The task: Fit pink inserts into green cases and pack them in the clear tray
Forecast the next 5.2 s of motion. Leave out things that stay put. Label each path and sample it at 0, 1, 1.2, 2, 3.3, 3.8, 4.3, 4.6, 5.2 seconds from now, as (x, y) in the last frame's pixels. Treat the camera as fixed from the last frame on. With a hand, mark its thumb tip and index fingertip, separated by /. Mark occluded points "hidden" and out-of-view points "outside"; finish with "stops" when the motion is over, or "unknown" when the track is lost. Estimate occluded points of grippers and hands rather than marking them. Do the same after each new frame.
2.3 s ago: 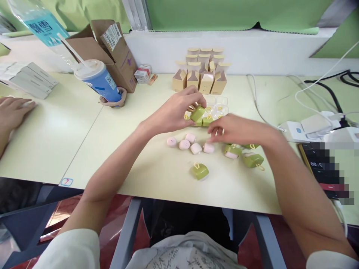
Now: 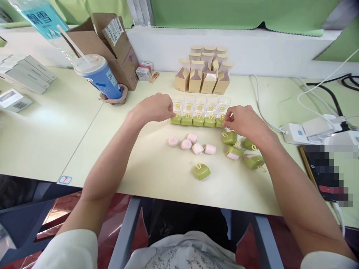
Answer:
pink insert: (186, 144) (188, 144) (185, 143) (177, 140) (174, 141) (175, 143) stops
pink insert: (192, 137) (192, 137) (192, 136) hidden (183, 140) (182, 143) stops
pale pink insert: (197, 149) (199, 150) (197, 149) hidden hidden (191, 144) stops
pink insert: (210, 149) (209, 149) (206, 146) hidden hidden hidden hidden (208, 145) (204, 142)
left hand: (173, 117)/(167, 116) (190, 155)/(195, 132) (183, 151)/(186, 136) (175, 145)/(179, 135) (172, 146)/(173, 137) (180, 145)/(185, 140) (182, 146)/(186, 140) (182, 146)/(186, 139) (184, 152)/(184, 136)
right hand: (225, 123)/(226, 124) (209, 156)/(204, 147) (201, 152)/(197, 139) (185, 139)/(180, 140) (189, 149)/(186, 136) (193, 143)/(192, 141) (195, 141)/(191, 135) (209, 147)/(204, 143) (204, 146)/(197, 138)

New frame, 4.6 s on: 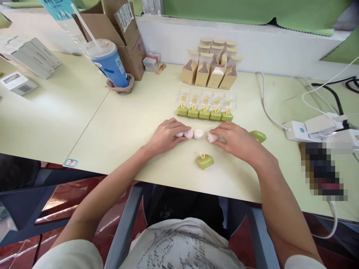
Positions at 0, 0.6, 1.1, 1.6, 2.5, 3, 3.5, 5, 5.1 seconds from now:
pink insert: hidden hidden (166, 135) (166, 133) (167, 137) (167, 140) (157, 140) (168, 144) (168, 144)
pink insert: (180, 134) (179, 135) (176, 133) (176, 133) (177, 138) (176, 139) (166, 138) (179, 143) (179, 143)
pink insert: (188, 133) (187, 134) (187, 134) (187, 134) (186, 139) (185, 141) (189, 144) stops
pale pink insert: (199, 134) (199, 134) (199, 134) (199, 134) (195, 140) (195, 141) (185, 141) (199, 143) (199, 143)
pink insert: (212, 137) (208, 134) (205, 135) (205, 134) (204, 139) (204, 142) (194, 141) (209, 144) (209, 144)
left hand: (186, 137)/(190, 130) (188, 142)/(189, 127) (173, 141)/(174, 124) (174, 139)/(176, 131) (181, 143)/(181, 137) (173, 144)/(184, 131) (167, 140)/(171, 136) (196, 173)/(205, 165) (202, 177)/(210, 169)
right hand: (213, 139)/(208, 135) (208, 137)/(201, 130) (203, 139)/(198, 129) (202, 137)/(197, 130) (192, 146)/(188, 137) (193, 147)/(187, 137) (193, 145)/(183, 136) (205, 169)/(202, 161) (207, 169)/(206, 159)

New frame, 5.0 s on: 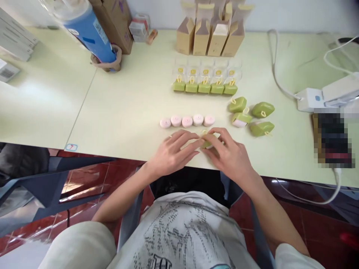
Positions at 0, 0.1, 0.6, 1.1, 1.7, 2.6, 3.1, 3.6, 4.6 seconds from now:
green case with yellow loop: (208, 140) (208, 144) (200, 143) (210, 149) (224, 141) (205, 137) (209, 139) (211, 139) (165, 98)
pale pink insert: hidden hidden hidden hidden hidden (208, 144) (227, 132) (228, 125) (215, 130)
left hand: (196, 150)/(205, 142) (202, 154)/(211, 146) (197, 139)/(197, 141) (210, 147)/(216, 145) (210, 152)/(219, 142) (200, 142)/(214, 133) (203, 147)/(209, 138) (206, 149)/(211, 142) (177, 106)/(173, 87)
right hand: (205, 147)/(202, 139) (207, 146)/(206, 136) (194, 150)/(191, 134) (217, 139)/(212, 138) (209, 149)/(213, 132) (209, 146)/(203, 135) (223, 137)/(227, 124) (226, 129)/(225, 121) (223, 131)/(222, 129)

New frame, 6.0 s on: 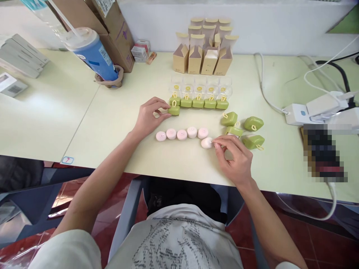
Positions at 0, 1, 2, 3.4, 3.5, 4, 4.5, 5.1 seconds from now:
green case with yellow loop: (229, 119) (216, 102) (192, 109) (190, 110) (191, 109) (196, 110) (197, 105) (197, 107)
left hand: (171, 114)/(171, 110) (203, 109)/(205, 99) (195, 114)/(201, 101) (194, 120)/(198, 107) (193, 119)/(197, 109) (198, 123)/(202, 96) (193, 120)/(200, 92) (192, 121)/(203, 97)
right hand: (217, 144)/(212, 146) (217, 87)/(216, 95) (195, 115)/(194, 105) (193, 121)/(195, 109) (193, 122)/(195, 110) (200, 109)/(202, 108) (200, 107)/(207, 109) (193, 110)/(200, 107)

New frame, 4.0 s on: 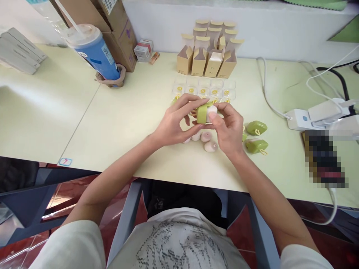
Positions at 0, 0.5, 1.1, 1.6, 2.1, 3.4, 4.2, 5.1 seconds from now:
green case with yellow loop: (203, 114) (203, 108) (203, 111) (206, 113) (193, 106) (198, 111) (190, 113) hidden
pale pink insert: (212, 113) (207, 115) (203, 118) (203, 121) (208, 130) (211, 146) stops
left hand: (204, 127)/(209, 99) (199, 123)/(206, 95) (196, 124)/(209, 100) (198, 120)/(214, 100) (196, 120)/(200, 97) (169, 96)/(167, 89) (174, 104)/(170, 98) (196, 117)/(200, 106)
right hand: (208, 112)/(208, 111) (208, 110)/(212, 113) (200, 114)/(206, 110) (198, 114)/(197, 102) (200, 132)/(204, 115) (195, 118)/(197, 111) (191, 117)/(187, 115) (215, 117)/(217, 100)

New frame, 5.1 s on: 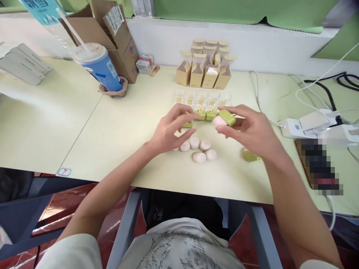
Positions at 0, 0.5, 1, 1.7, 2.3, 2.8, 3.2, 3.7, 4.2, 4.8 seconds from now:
green case with yellow loop: (227, 117) (199, 118) (200, 117) (205, 129) (201, 124) stops
green case with yellow loop: (251, 155) (251, 155) (251, 155) (251, 155) (251, 155) (251, 155) (251, 155) (269, 150) (217, 125) (204, 105)
pink insert: (219, 122) (193, 122) (193, 118) (184, 110) (186, 112) (186, 112) (185, 161) (189, 157) stops
pink insert: hidden hidden hidden hidden hidden hidden hidden (259, 145) (209, 124) (198, 105)
left hand: (195, 128)/(199, 118) (192, 125)/(196, 118) (196, 125)/(195, 115) (186, 115)/(185, 107) (188, 117)/(186, 109) (189, 116)/(187, 108) (185, 165)/(189, 159) (188, 164)/(191, 160) (213, 131)/(215, 119) (208, 113)/(202, 103)
right hand: (213, 128)/(214, 112) (194, 123)/(191, 111) (197, 117)/(193, 110) (202, 133)/(202, 124) (207, 127)/(200, 126) (204, 127)/(196, 124) (261, 142)/(261, 135) (253, 152)/(259, 140) (213, 134)/(211, 115) (203, 100)/(192, 101)

